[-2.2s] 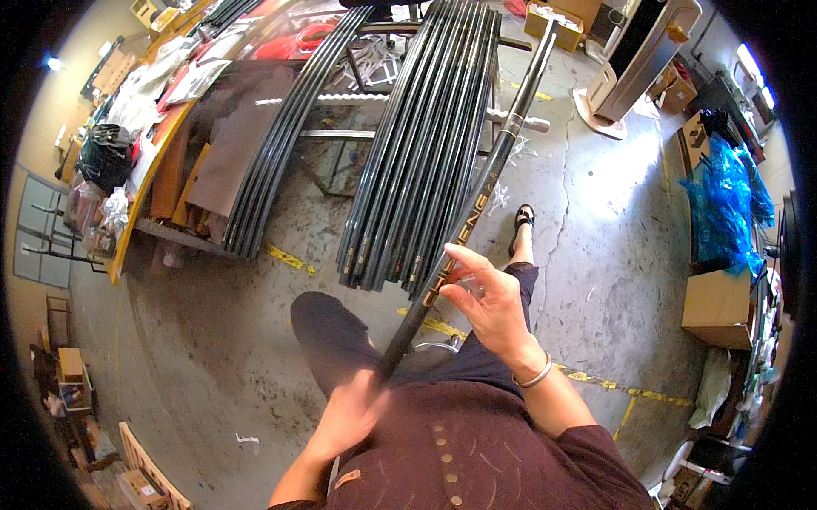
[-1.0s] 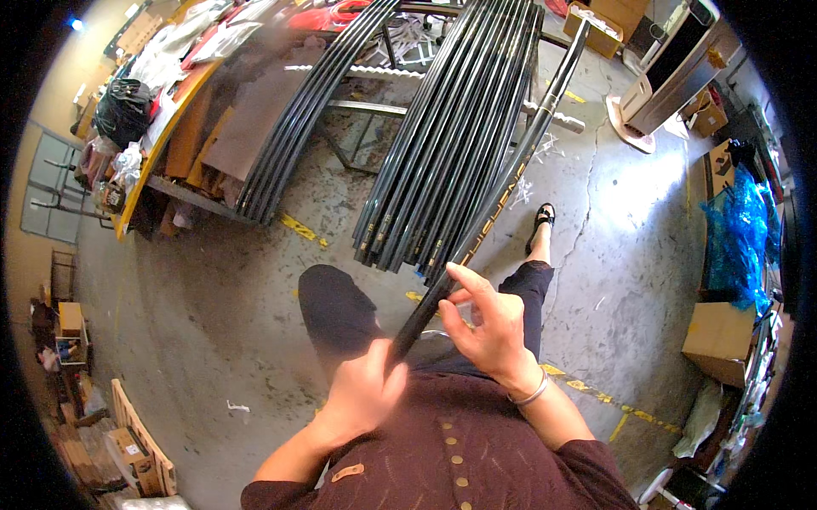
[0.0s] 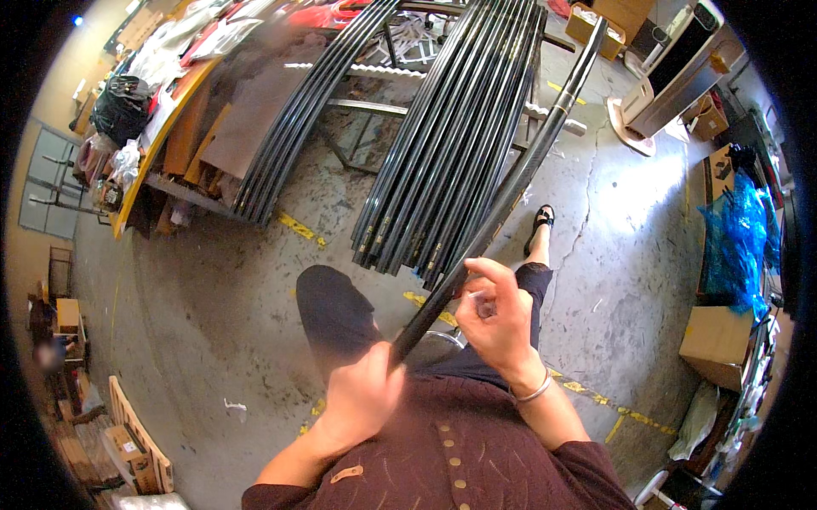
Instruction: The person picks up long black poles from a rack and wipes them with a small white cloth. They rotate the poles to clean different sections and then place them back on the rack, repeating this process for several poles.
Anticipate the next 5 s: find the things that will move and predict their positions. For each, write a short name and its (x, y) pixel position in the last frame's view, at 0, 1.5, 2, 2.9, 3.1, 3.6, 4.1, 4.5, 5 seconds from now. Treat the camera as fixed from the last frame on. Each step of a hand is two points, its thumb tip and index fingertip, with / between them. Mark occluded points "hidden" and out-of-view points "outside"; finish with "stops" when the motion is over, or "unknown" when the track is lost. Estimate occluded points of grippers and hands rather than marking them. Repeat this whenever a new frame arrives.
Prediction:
long black pole with gold lettering: (485, 235) (477, 231) (483, 239) (500, 239) (496, 237) (466, 229) (482, 228) (484, 240) (488, 233)
strip of clear plastic film: (484, 306) (476, 305) (497, 279) (535, 244) (544, 237) (557, 235) hidden hidden hidden
left hand: (398, 370)/(388, 350) (399, 368)/(389, 349) (397, 381)/(392, 366) (390, 388)/(391, 382) (388, 388)/(388, 383) (376, 384)/(378, 384) (385, 382)/(386, 380) (389, 385)/(385, 380) (385, 386)/(378, 381)
right hand: (462, 294)/(470, 273) (448, 298)/(461, 295) (478, 270)/(487, 272) (523, 230)/(530, 233) (531, 222)/(536, 225) (564, 226)/(567, 228) (456, 259)/(460, 251) (465, 231)/(480, 222) (472, 223)/(491, 207)

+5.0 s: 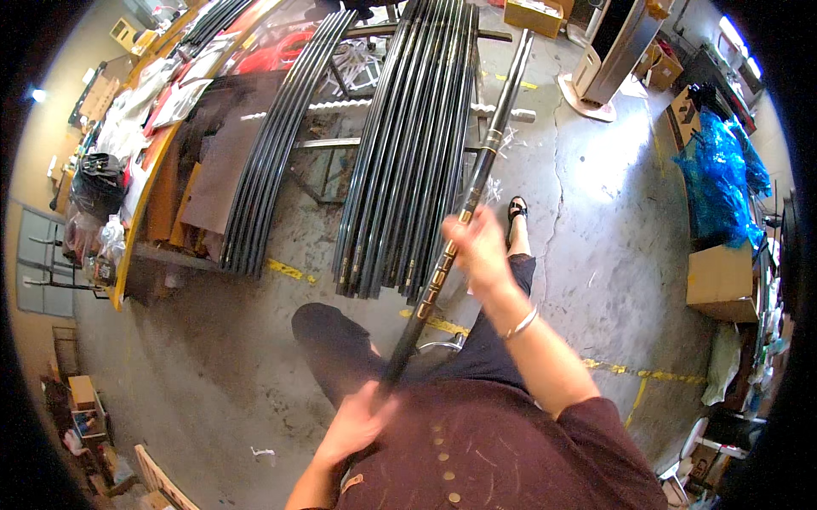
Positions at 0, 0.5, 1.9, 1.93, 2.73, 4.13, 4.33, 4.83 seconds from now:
long black pole with gold lettering: (454, 241) (451, 241) (447, 242) (447, 242) (446, 245) (435, 241) (441, 246) (441, 245)
right hand: (435, 235)/(454, 215) (433, 240)/(451, 220) (429, 242)/(443, 218) (438, 226)/(451, 205) (423, 253)/(439, 225) (391, 310)/(404, 275) (450, 179)/(469, 169) (443, 188)/(467, 171)

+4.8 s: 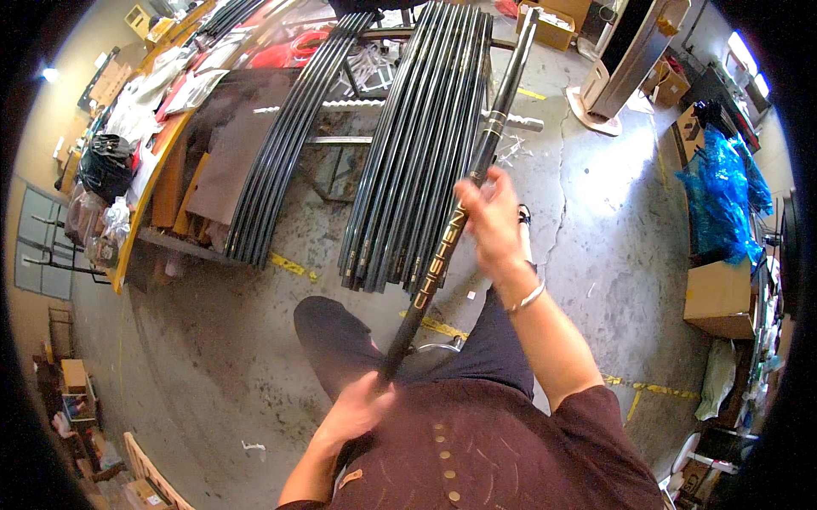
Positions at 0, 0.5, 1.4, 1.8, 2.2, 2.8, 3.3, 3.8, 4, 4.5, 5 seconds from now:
long black pole with gold lettering: (448, 242) (456, 244) (430, 241) (440, 233) (438, 242) (362, 100) (373, 90) (374, 99) (376, 99) (376, 112) (371, 124)
left hand: (392, 393)/(390, 390) (393, 389)/(389, 387) (390, 370)/(380, 360) (371, 391)/(348, 343) (318, 400)/(309, 389) (317, 265)/(312, 263) (338, 208)/(332, 214) (350, 201)/(343, 204) (356, 193)/(348, 198) (358, 195)/(351, 192) (284, 225)/(271, 216)
right hand: (453, 187)/(476, 173) (462, 183)/(480, 172) (387, 327)/(392, 318) (410, 285)/(423, 291) (445, 235)/(453, 246) (528, 259)/(514, 264) (544, 269)/(524, 264) (533, 262)/(514, 258) stops

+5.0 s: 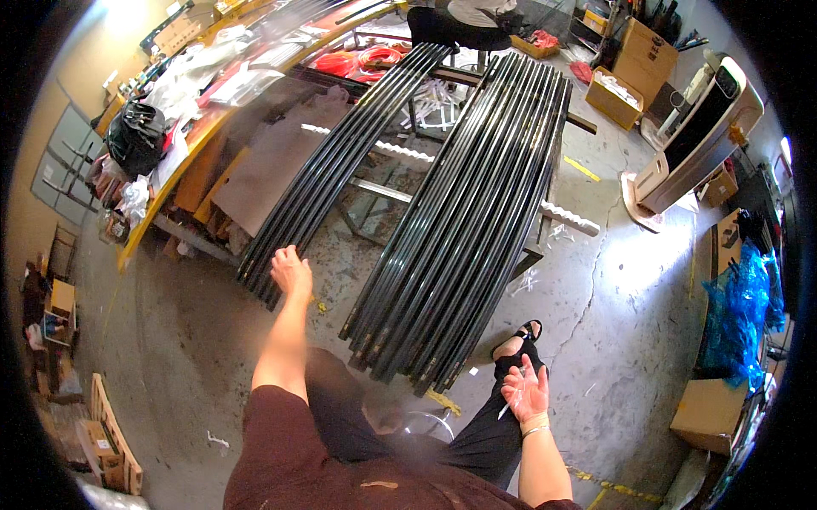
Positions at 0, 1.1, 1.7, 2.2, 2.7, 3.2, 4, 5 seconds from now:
long black pole with gold lettering: (347, 172) (397, 190) (488, 321) (466, 310) (474, 323) (463, 327) stops
small thin metal blade tool: (506, 408) (505, 402) (514, 305) (421, 359) hidden hidden hidden hidden
left hand: (304, 262)/(293, 248) (278, 353)/(269, 338) (287, 437)/(284, 422) (396, 425)/(402, 396) (400, 444)/(398, 429) (394, 451)/(392, 438) (392, 453)/(390, 442) (386, 452)/(379, 433)
right hand: (546, 365)/(526, 356) (545, 365)/(529, 361) (524, 301)/(508, 308) (423, 362)/(415, 363) (427, 365)/(430, 352) (415, 383)/(416, 362) (407, 396)/(405, 375) (420, 382)/(420, 360)

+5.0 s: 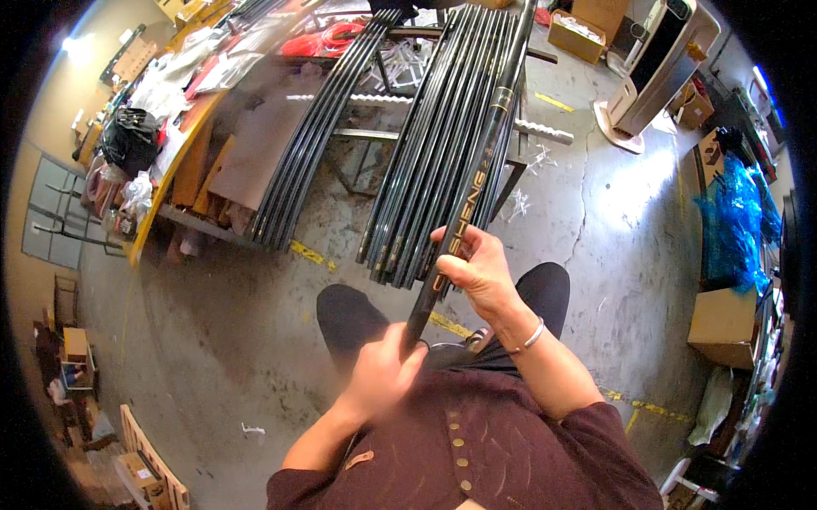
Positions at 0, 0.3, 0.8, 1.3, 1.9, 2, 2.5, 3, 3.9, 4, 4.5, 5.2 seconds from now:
long black pole with gold lettering: (465, 219) (462, 219) (456, 237) (453, 243) (447, 245) (447, 246) (449, 246) (449, 243) (446, 257) (446, 257) (449, 262) (454, 262)
strip of clear plastic film: hidden hidden hidden hidden hidden hidden hidden hidden hidden hidden (479, 212) (494, 201)
left hand: (421, 351)/(411, 333) (423, 354)/(416, 344) (413, 365)/(408, 355) (408, 380)/(404, 368) (404, 376)/(399, 369) (403, 378)/(397, 370) (407, 376)/(401, 367) (406, 377)/(398, 368) (404, 384)/(398, 376) (404, 383)/(398, 375) (404, 387)/(398, 379) (401, 392)/(394, 382)
right hand: (440, 258)/(435, 242) (441, 258)/(435, 236) (427, 284)/(421, 271) (439, 246)/(437, 232) (418, 280)/(417, 263) (428, 265)/(426, 247) (432, 246)/(432, 231) (467, 237)/(477, 213) (466, 231)/(471, 227) (466, 230)/(471, 227) (475, 216)/(480, 217) (487, 201)/(490, 204)

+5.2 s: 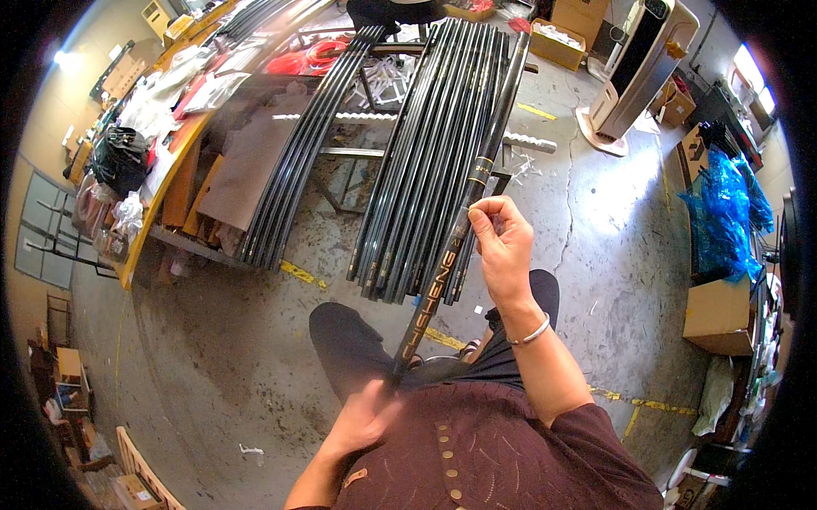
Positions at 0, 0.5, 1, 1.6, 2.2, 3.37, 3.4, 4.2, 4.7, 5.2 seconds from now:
long black pole with gold lettering: (442, 274) (440, 274) (444, 274) (434, 271) (427, 262) (424, 249) (423, 249) (431, 251) (426, 257) (435, 257)
strip of clear plastic film: (477, 212) (493, 208) (502, 195) (522, 177) hidden (467, 268) (465, 269) (453, 278) (425, 340) (425, 338)
left hand: (397, 405)/(390, 396) (394, 407)/(386, 397) (392, 408)/(384, 399) (385, 410)/(379, 401) (385, 406)/(380, 397) (388, 386)/(377, 377) (388, 386)/(377, 376) (390, 391)/(375, 376) (403, 370)/(390, 358) (402, 369)/(389, 361)
right hand: (471, 213)/(474, 216) (477, 202)/(478, 204) (490, 191)/(489, 193) (545, 164)/(543, 161) (472, 202)/(466, 222) (432, 278)/(444, 243) (432, 278)/(442, 241) (423, 283)/(429, 260) (406, 340)/(398, 312) (410, 333)/(397, 313)

